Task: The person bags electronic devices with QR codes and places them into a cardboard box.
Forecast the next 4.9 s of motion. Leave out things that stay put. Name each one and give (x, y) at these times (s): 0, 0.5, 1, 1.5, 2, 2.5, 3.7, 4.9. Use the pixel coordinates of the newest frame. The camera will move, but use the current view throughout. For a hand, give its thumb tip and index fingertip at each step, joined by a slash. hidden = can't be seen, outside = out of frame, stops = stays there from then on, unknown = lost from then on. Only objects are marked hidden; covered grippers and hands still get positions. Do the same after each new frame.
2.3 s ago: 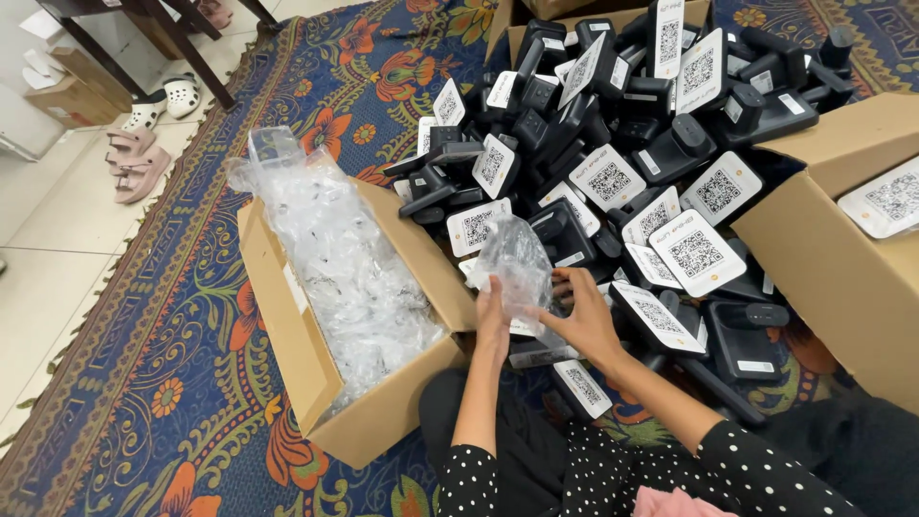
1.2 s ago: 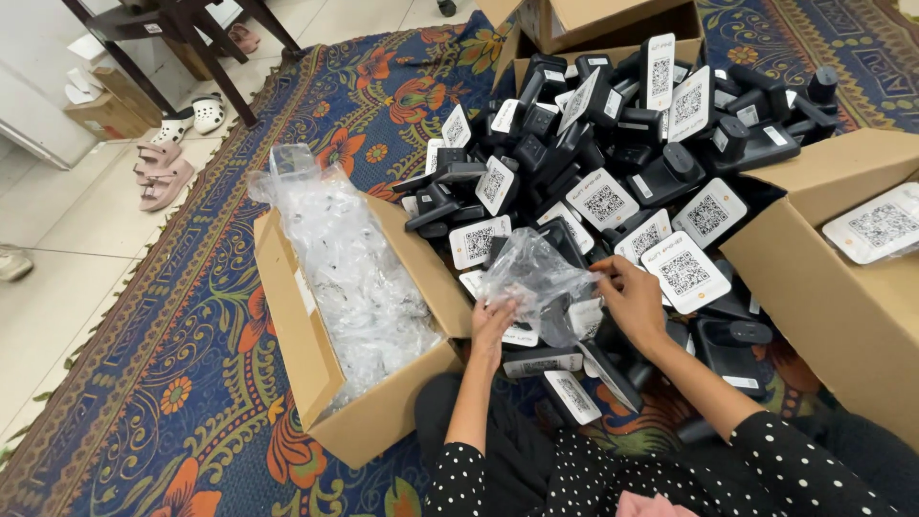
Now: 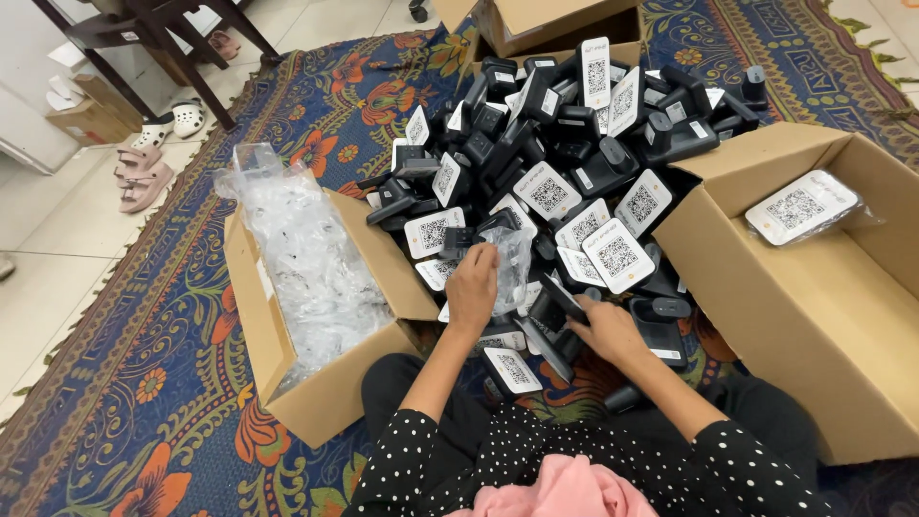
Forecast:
black QR code device: (563, 302) (574, 257) (542, 287) (542, 288) (557, 270) (539, 239) (533, 222) (486, 239)
clear plastic bag: (507, 269) (492, 270) (458, 268) (471, 239) (498, 208) (514, 201) (529, 189) (484, 227)
left hand: (490, 263)/(493, 255) (480, 253)/(490, 243) (479, 261)/(496, 243) (485, 284)/(513, 240) (511, 281)/(536, 246) (536, 286)/(558, 265) (502, 279)/(469, 227) (545, 299)/(562, 262)
right hand: (572, 326)/(578, 298) (606, 255)/(583, 255) (564, 283)/(557, 283) (557, 287)/(547, 289) (577, 272)/(564, 272) (564, 267)/(556, 267) (540, 261)/(536, 254) (517, 262)/(500, 249)

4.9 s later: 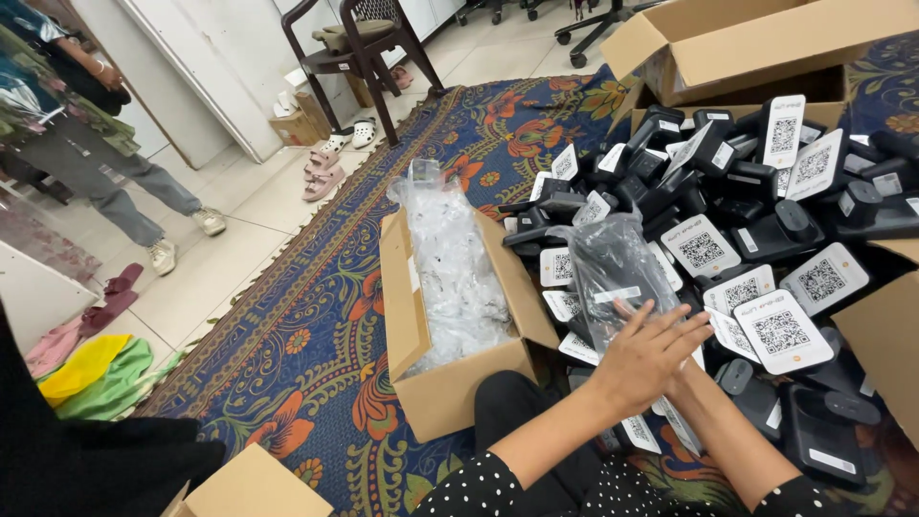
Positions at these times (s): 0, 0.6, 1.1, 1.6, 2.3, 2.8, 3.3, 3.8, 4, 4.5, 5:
black QR code device: (617, 287) (592, 338) (621, 348) (621, 356) (634, 355) (677, 372) (823, 249) outside outside outside outside
clear plastic bag: (617, 276) (593, 331) (621, 344) (619, 349) (632, 350) (676, 361) (820, 258) outside outside outside outside
left hand: (678, 361)/(708, 327) (567, 270)/(575, 282) (619, 294)/(631, 301) (611, 315)/(620, 314) (610, 310)/(608, 312) (667, 350)/(649, 341) (729, 274)/(745, 274) outside outside outside (684, 272)/(686, 254)
right hand: (644, 319)/(626, 301) (621, 318)/(635, 310) (621, 321)/(618, 299) (615, 338)/(607, 319) (621, 322)/(625, 314) (676, 323)/(676, 331) (890, 303)/(855, 290) outside outside outside (767, 300)/(800, 267)

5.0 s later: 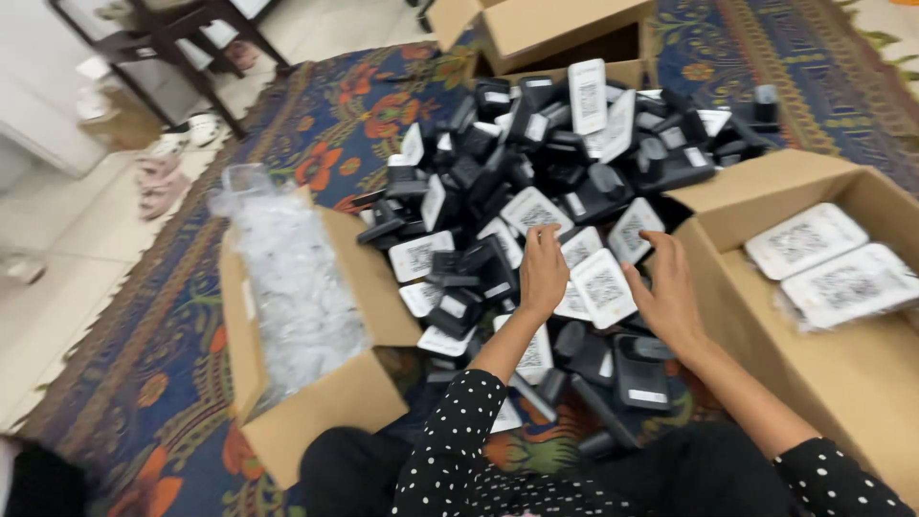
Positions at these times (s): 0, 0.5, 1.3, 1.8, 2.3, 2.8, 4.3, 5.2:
crumpled clear plastic bag: hidden hidden hidden hidden hidden (290, 313) (331, 291) (390, 270)
cardboard box of plastic bags: (309, 327) (284, 322) (287, 314) (281, 307) (279, 327) (254, 345) stops
left hand: (556, 245)/(555, 226) (376, 335)/(358, 333) (379, 329)/(372, 323) (385, 364)/(381, 349) (357, 322)/(350, 302) (366, 325)/(365, 304) (432, 257)/(434, 259) (424, 315)/(427, 309)
right hand: (625, 266)/(648, 231) (380, 340)/(370, 324) (389, 350)/(394, 344) (388, 361)/(400, 348) (376, 364)/(385, 346) (400, 363)/(397, 352) (464, 275)/(462, 262) (492, 266)/(491, 274)

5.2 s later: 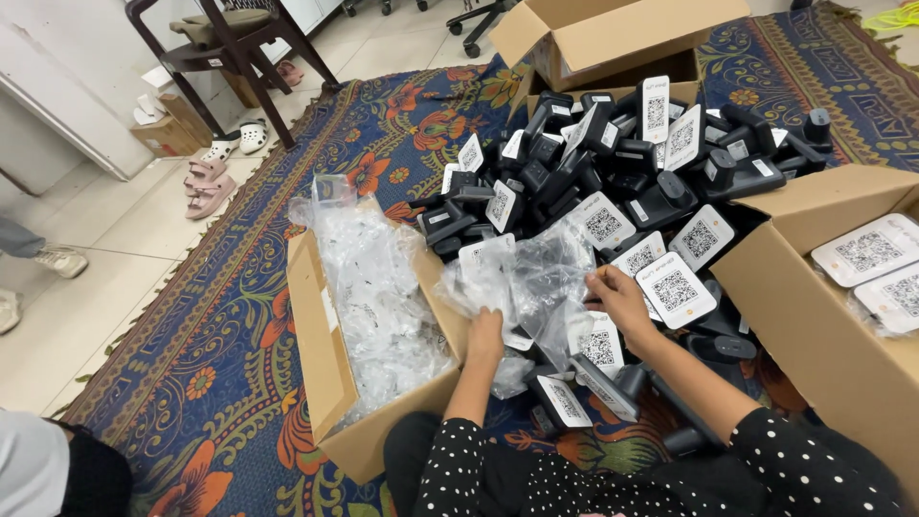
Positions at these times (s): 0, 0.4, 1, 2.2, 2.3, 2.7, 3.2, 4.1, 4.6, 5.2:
black QR code device: (607, 388) (607, 388) (607, 388) (607, 388) (607, 388) (607, 388) (607, 388) (607, 388) (594, 339) (643, 327)
clear plastic bag: (553, 280) (513, 266) (573, 265) (556, 253) (555, 255) (560, 259) (577, 305) (572, 294) (565, 288) (563, 281)
clear plastic bag: (510, 373) (510, 373) (511, 355) (472, 383) stops
crumpled clear plastic bag: (475, 280) (425, 269) (419, 294) stops
left hand: (494, 329)/(496, 322) (407, 307)/(408, 306) (489, 352)/(495, 347) (511, 258)/(523, 259) (508, 262)/(519, 262) (515, 266)/(525, 268) (528, 274)/(510, 264) (570, 321)/(582, 316) (534, 310)/(550, 292) (540, 269)/(547, 253)
right hand: (589, 277)/(586, 286) (552, 268)/(549, 276) (607, 269)/(603, 277) (634, 285)/(606, 303) (632, 286)/(604, 318) (627, 312)/(642, 262) (637, 320)/(632, 300) (627, 399)/(599, 379) (561, 372)/(561, 352) (676, 312)/(672, 299)

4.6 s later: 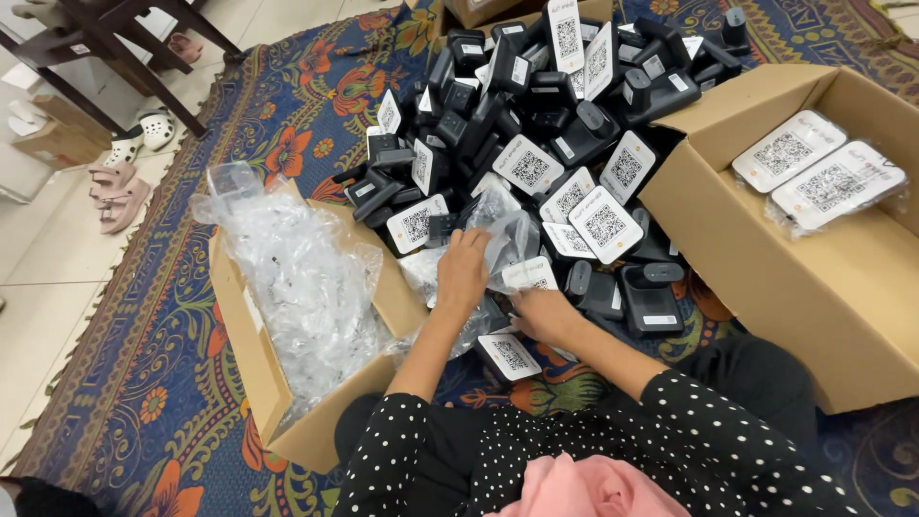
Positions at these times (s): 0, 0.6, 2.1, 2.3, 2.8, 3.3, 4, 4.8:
black QR code device: (528, 280) (569, 258) (518, 214) (509, 214) (504, 281) (543, 283) (589, 177) (881, 246)
clear plastic bag: (503, 230) (493, 228) (491, 194) (497, 203) (501, 265) (542, 276) (597, 191) (890, 249)
left hand: (476, 258)/(489, 236) (471, 216)/(476, 197) (554, 273)/(579, 226) (562, 294)/(591, 239) (463, 220)/(467, 201) (538, 279)/(533, 220) (540, 193)/(555, 189) (828, 277)/(822, 268)
right hand: (516, 313)/(514, 294) (613, 234)/(610, 221) (570, 227)/(546, 228) (555, 233)/(538, 234) (510, 259)/(517, 243) (547, 217)/(540, 217) (672, 175)/(689, 162) (873, 276)/outside

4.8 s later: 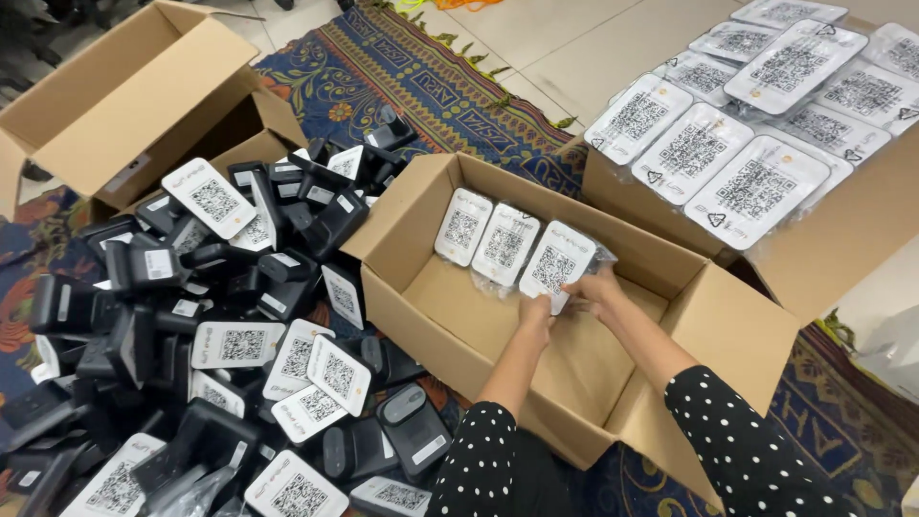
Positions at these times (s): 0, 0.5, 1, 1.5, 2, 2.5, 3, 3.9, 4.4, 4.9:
black QR code device: (557, 266) (542, 273) (519, 296) stops
clear plastic bag: (563, 266) (547, 273) (521, 297) stops
black QR code device: (422, 493) (422, 493) (422, 493) (422, 493) (422, 493) (422, 493) (422, 493) (218, 475) (230, 506) (231, 477)
left hand: (552, 294)/(547, 286) (536, 305)/(532, 297) (273, 402)/(266, 384) outside outside/(175, 506) outside outside/(163, 510) (150, 494)/(147, 454) (161, 489)/(175, 444) outside/(159, 462)
right hand: (566, 288)/(588, 258) (549, 294)/(579, 288) (324, 394)/(327, 370) (269, 511)/(261, 484) outside outside/(146, 474) (303, 509)/(317, 479) (275, 493)/(272, 416) (277, 495)/(287, 425) (285, 459)/(308, 401)

